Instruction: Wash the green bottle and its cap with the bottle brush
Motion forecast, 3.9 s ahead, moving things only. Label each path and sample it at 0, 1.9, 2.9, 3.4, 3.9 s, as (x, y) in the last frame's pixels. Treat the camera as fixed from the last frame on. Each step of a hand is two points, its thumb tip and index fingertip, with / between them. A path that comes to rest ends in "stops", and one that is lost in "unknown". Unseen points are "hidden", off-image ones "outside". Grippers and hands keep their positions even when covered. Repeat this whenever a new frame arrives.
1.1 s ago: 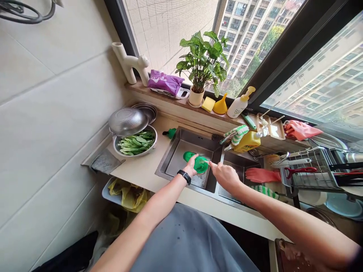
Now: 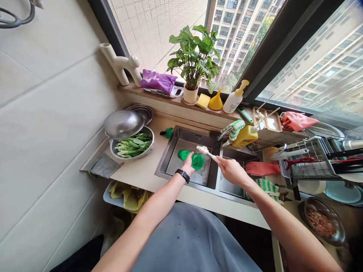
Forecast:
white bottle brush: (212, 156) hidden (204, 174) (203, 172) (202, 171)
left hand: (194, 152)/(197, 156) (194, 154)/(199, 158) (190, 154)/(193, 158) (197, 157)/(200, 162) (195, 156)/(199, 160)
right hand: (218, 164)/(215, 160) (197, 170)/(196, 176) (211, 184)/(207, 181) (199, 166)/(201, 172) (206, 177)/(202, 170)

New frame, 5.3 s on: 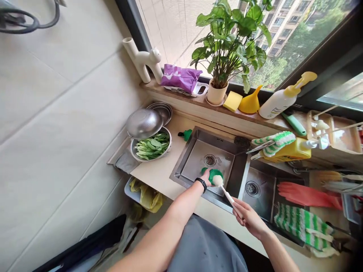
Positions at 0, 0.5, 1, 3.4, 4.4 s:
white bottle brush: (229, 197) (234, 196) (233, 192) (229, 180) (240, 198)
green bottle cap: (186, 135) (186, 135) (186, 133) (210, 164) (221, 163)
right hand: (232, 201)/(227, 199) (238, 203)/(234, 198) (238, 201)/(233, 194) (236, 192)/(227, 181) (241, 198)/(235, 193)

